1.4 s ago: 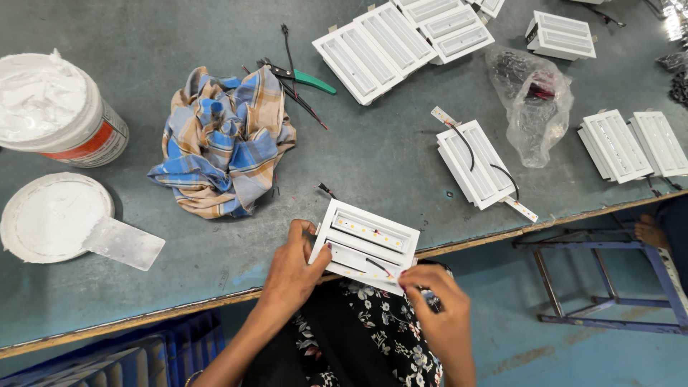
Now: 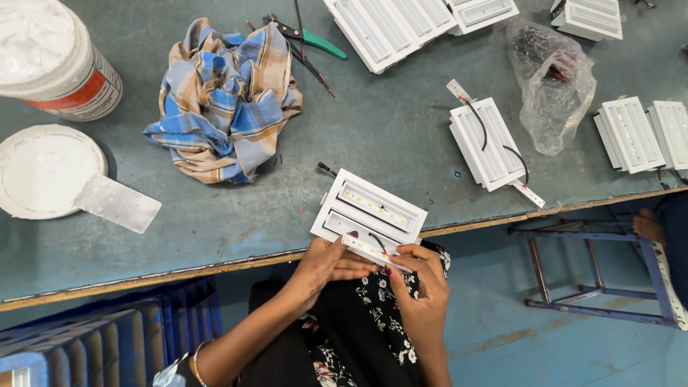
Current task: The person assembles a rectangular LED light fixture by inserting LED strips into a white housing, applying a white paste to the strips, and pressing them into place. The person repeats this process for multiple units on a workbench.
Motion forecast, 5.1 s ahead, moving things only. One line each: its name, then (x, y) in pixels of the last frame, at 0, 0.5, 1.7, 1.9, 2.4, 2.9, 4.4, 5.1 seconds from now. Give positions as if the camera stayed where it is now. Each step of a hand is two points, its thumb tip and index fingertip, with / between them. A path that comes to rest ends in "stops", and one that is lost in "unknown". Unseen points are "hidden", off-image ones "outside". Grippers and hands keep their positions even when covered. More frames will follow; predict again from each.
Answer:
LED strip: (375, 253) (385, 247) (379, 242) (387, 223) (387, 217) (372, 239) (358, 233) (356, 233)
left hand: (347, 232)/(361, 241) (360, 236)/(372, 242) (363, 246)/(353, 241) (381, 246)/(383, 228) (388, 232)/(383, 222) (351, 257)/(367, 174) (338, 243)/(338, 226) (337, 233)/(337, 219)
right hand: (390, 270)/(393, 258) (396, 265)/(395, 240) (402, 245)/(404, 239) (406, 239)/(409, 231) (402, 235)/(407, 231) (395, 256)/(394, 252) (379, 244)/(384, 245) (386, 247)/(385, 240)

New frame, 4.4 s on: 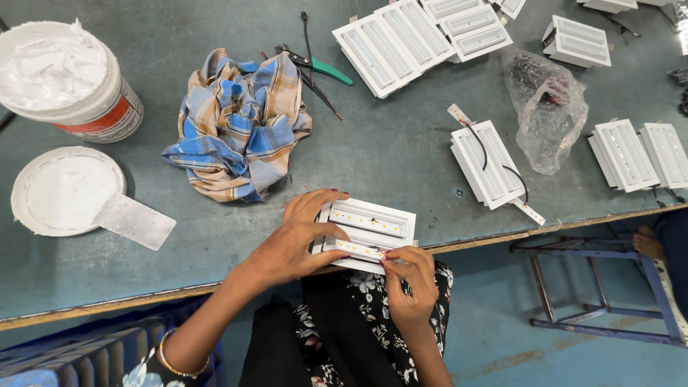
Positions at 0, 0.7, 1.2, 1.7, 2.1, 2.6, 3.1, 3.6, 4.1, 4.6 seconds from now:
white light fixture housing: (365, 234) (365, 234) (366, 234) (309, 244) stops
LED strip: (363, 250) (361, 250) (378, 242) (391, 222) (407, 207) (402, 205) (398, 203) hidden hidden hidden
flat metal scraper: (135, 223) (135, 223) (135, 223) (135, 223) (165, 201) (164, 180) (98, 56) (95, 55) (89, 56) (64, 44)
left hand: (344, 261)/(344, 243) (343, 251)/(342, 237) (348, 234)/(345, 242) (362, 220)/(361, 232) (374, 203)/(378, 198) (380, 205)/(379, 189) (379, 206)/(378, 212) (377, 209)/(377, 216) (374, 214)/(374, 220) (370, 216)/(370, 220)
right hand: (384, 262)/(388, 263) (391, 264)/(390, 257) (397, 269)/(418, 232) (407, 216)/(416, 188) (187, 210)/(208, 176) (191, 190)/(208, 184) (138, 66)/(153, 63) (127, 55)/(119, 41) (105, 53)/(108, 40) (93, 48)/(71, 21)

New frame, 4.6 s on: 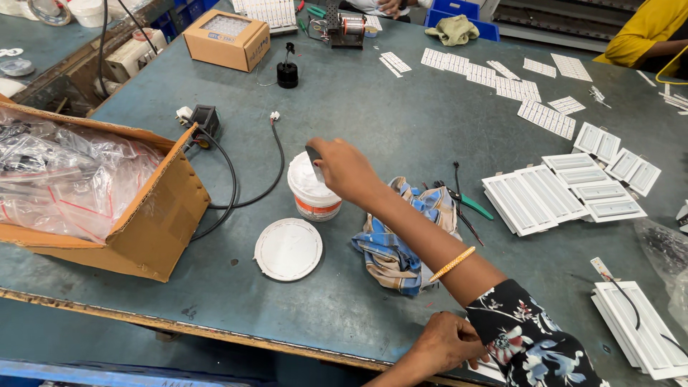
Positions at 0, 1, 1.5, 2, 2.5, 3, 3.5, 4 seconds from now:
flat metal scraper: (315, 160) (363, 166) (334, 194) (338, 198) (344, 182) (384, 208) (436, 242) (507, 288)
left hand: (485, 349)/(482, 355) (475, 334)/(474, 344) (469, 334)/(463, 324) (470, 332)/(463, 328) (465, 336)/(466, 333) (466, 336)/(461, 324) (464, 338)/(462, 342) (465, 361)/(467, 371)
right hand: (315, 162)/(311, 146) (361, 161)/(366, 153) (345, 218)/(329, 197) (355, 207)/(343, 191) (361, 192)/(347, 179) (356, 204)/(336, 192) (360, 204)/(337, 189) (509, 300)/(484, 282)

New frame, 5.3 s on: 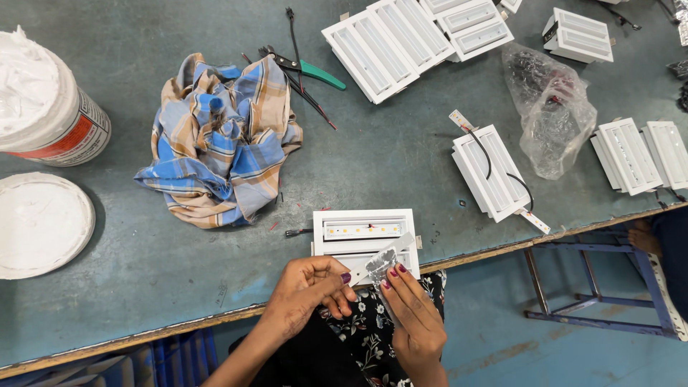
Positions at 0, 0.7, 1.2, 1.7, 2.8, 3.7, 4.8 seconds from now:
LED strip: (380, 259) (385, 259) (393, 257) (400, 256) (404, 254) (405, 258) (410, 257)
flat metal scraper: (385, 271) (401, 285) (410, 259) (412, 264) (432, 265) (438, 269) (406, 282)
left hand: (343, 276)/(349, 281) (352, 275)/(355, 282) (362, 276)/(366, 280) (370, 274)/(373, 282) (373, 272)/(377, 280) (373, 270)/(377, 276) (378, 275)/(387, 281)
right hand: (401, 303)/(387, 282) (420, 309)/(402, 286) (451, 291)/(419, 265) (455, 301)/(420, 271) (473, 294)/(441, 268) (453, 288)/(440, 273) (421, 311)/(406, 291)

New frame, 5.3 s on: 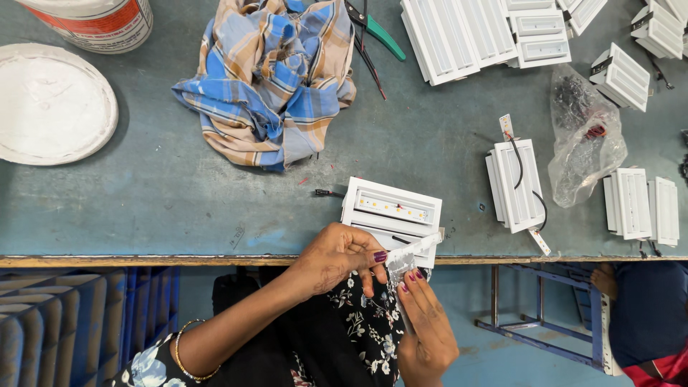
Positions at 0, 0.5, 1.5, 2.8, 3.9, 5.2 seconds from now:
flat metal scraper: (402, 273) (415, 266) (456, 254) (454, 250) (435, 266) (444, 263)
right hand: (408, 301)/(403, 284) (433, 294)/(422, 272) (461, 250)/(478, 223) (482, 274)/(483, 266) (459, 293)/(448, 274) (463, 289)/(455, 272)

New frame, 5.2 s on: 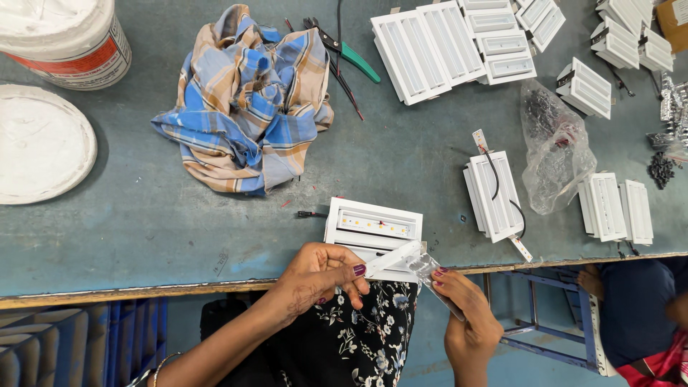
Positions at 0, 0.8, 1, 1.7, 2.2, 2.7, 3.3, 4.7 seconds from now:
LED strip: (391, 258) (393, 258) (394, 261) (391, 257) (388, 262) (392, 254) (409, 231) (373, 233)
flat metal scraper: (431, 275) (392, 285) (389, 285) (423, 260) (420, 278) (445, 283) (131, 175) (98, 181)
left hand: (359, 269)/(360, 280) (364, 271)/(365, 284) (364, 272)/(364, 284) (358, 270)/(360, 279) (353, 268)/(356, 276) (361, 264)/(363, 274) (377, 234)/(380, 238) (342, 233)/(340, 241)
right hand: (451, 299)/(442, 283) (407, 311)/(398, 293) (400, 313)/(395, 298) (437, 280)/(433, 267) (432, 296)/(428, 285) (461, 304)/(458, 290) (190, 209)/(133, 184) (427, 218)/(426, 185)

